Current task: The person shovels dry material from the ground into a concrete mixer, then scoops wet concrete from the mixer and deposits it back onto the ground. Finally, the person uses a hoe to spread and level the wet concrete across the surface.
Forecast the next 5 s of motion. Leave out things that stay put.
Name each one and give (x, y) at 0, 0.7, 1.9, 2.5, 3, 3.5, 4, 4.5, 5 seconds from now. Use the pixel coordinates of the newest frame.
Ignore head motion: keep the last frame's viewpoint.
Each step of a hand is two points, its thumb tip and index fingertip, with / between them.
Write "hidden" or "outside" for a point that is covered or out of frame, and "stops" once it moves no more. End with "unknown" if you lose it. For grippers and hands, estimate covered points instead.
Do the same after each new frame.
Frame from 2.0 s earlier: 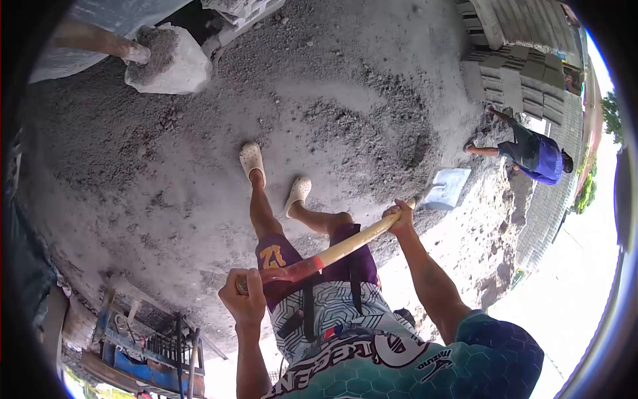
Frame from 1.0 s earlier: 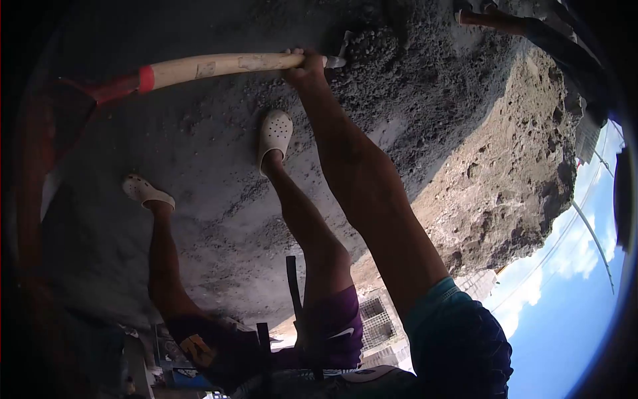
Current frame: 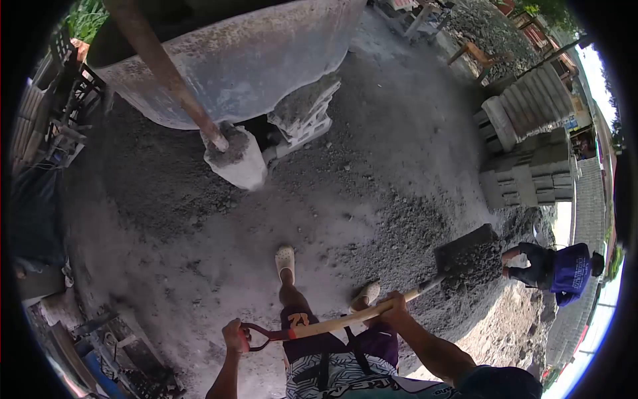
wooden shovel with red D-grip: (374, 311) (255, 208) (345, 272) (419, 298) (389, 313) (332, 326) (172, 153) (317, 342) outside
left hand: (236, 320)/(242, 326) (196, 324)/(207, 333) (337, 268)/(331, 277) (404, 284)/(399, 288) (354, 296)/(352, 303) (201, 343)/(208, 352) (197, 322)/(205, 320) (174, 330)/(182, 340) outside
right hand: (387, 292)/(388, 297) (226, 184)/(235, 196) (333, 265)/(328, 266) (420, 293)/(420, 295) (391, 308)/(389, 309) (342, 307)/(344, 308) (136, 160)/(150, 166) (288, 351)/(289, 357) (334, 398)/outside

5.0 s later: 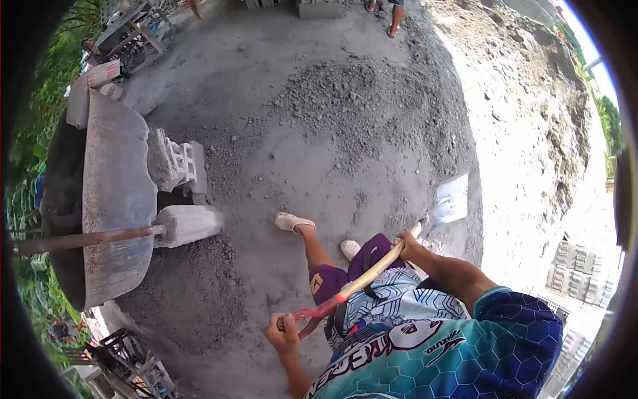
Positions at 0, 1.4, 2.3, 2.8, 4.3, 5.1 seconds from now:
wooden shovel with red D-grip: (379, 267) (397, 119) (384, 127) (342, 159) (461, 184) (432, 263)
left hand: (287, 315)/(290, 320) (382, 122)/(385, 129) (339, 149)/(344, 154) (285, 258)/(295, 260) (423, 240)/(425, 248) (415, 323)/(420, 326)
right hand: (397, 235)/(398, 239) (393, 125)/(394, 126) (387, 122)/(390, 122) (347, 152)/(348, 149) (458, 152)/(461, 156) (427, 268)/(426, 270)

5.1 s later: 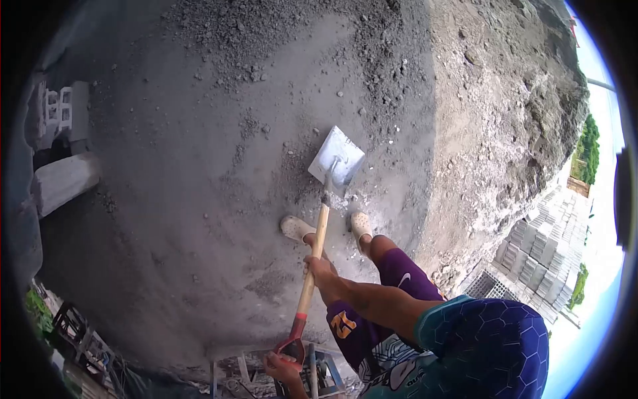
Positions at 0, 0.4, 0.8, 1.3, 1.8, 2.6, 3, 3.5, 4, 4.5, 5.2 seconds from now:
wooden shovel with red D-grip: (317, 249) (379, 135) (393, 69) (370, 45) (320, 36) hidden hidden hidden hidden (48, 210) (115, 44)
left hand: (271, 350)/(280, 355) (364, 188)/(371, 196) (369, 102)/(376, 107) (301, 56)/(308, 63) (144, 103)/(151, 119) unknown
right hand: (308, 255)/(308, 257) (369, 132)/(371, 133) (386, 68)/(387, 70) (370, 42)/(372, 44) (353, 40)/(358, 42) unknown

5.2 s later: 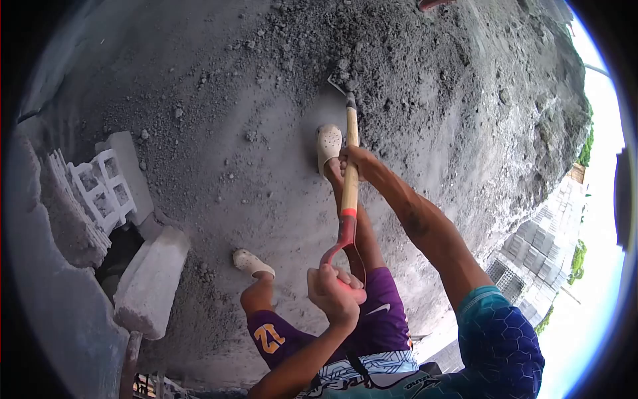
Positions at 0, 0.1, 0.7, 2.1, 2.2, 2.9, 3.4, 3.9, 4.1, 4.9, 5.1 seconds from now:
wooden shovel with red D-grip: (352, 175) (359, 143) (323, 100) hidden hidden (369, 339) (348, 299) (393, 137) (376, 122) (346, 312) outside
left hand: (325, 266)/(333, 275) (320, 223)/(330, 231) (212, 168)/(223, 177) outside outside outside (319, 390)/(329, 389) (356, 203)/(366, 209) (317, 188)/(327, 195) outside outside
right hand: (340, 154)/(343, 157) (348, 135)/(350, 138) (329, 80)/(332, 84) unknown

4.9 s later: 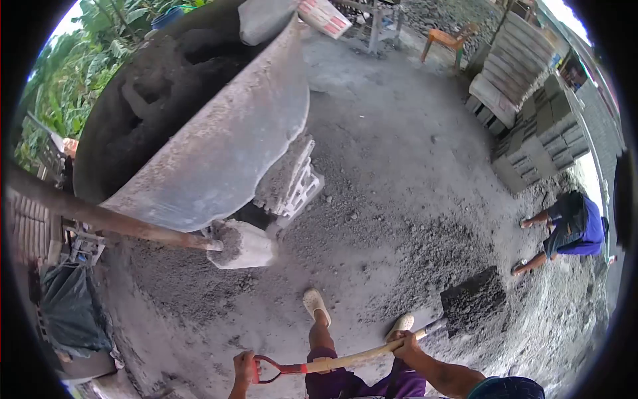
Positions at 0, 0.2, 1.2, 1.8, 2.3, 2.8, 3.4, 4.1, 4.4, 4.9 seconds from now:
wooden shovel with red D-grip: (377, 352) (355, 344) outside (255, 369) (315, 339) (409, 300) (403, 298) (311, 343) (138, 287) (266, 371)
left hand: (252, 354)/(254, 360) (216, 369)/(223, 375) outside (173, 367)/(176, 375) (243, 349)/(244, 357) (362, 300)/(362, 307) (333, 278)/(334, 285) (224, 385)/(234, 391) (201, 392)/(203, 391) (193, 371)/(200, 380)
right hand: (401, 330)/(402, 332) (378, 310)/(378, 314) (349, 388)/(350, 397) (244, 363)/(243, 366) (307, 336)/(306, 338) (410, 295)/(407, 297) (417, 291)/(416, 294) (327, 294)/(334, 299) (117, 238)/(125, 241) (257, 346)/(266, 353)

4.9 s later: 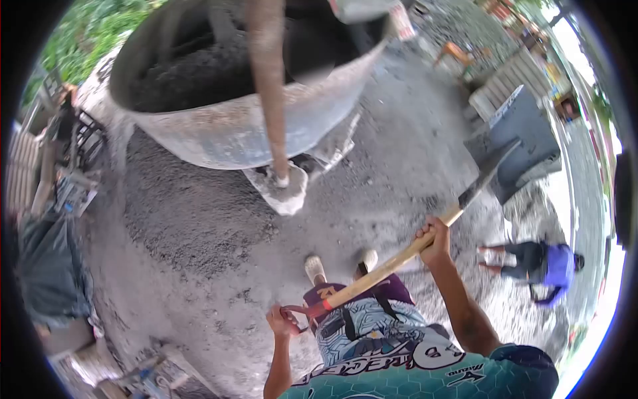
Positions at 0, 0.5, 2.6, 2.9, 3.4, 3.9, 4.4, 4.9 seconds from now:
wooden shovel with red D-grip: (414, 249) (379, 257) (434, 246) (402, 174) (419, 192) (475, 213) (492, 182) (500, 124)
left hand: (277, 305)/(284, 313) (296, 276)/(297, 289) (333, 318)/(342, 323) (331, 310)/(343, 313) (317, 319)/(329, 326) (450, 185)/(443, 191) (495, 138)/(490, 136) (494, 81)/(491, 78)
right hand: (428, 217)/(431, 223) (383, 247)/(384, 249) (433, 226)/(434, 230) (393, 150)/(397, 152) (418, 192)/(421, 195) (478, 218)/(479, 222) (485, 208)/(486, 209) (497, 156)/(497, 157)

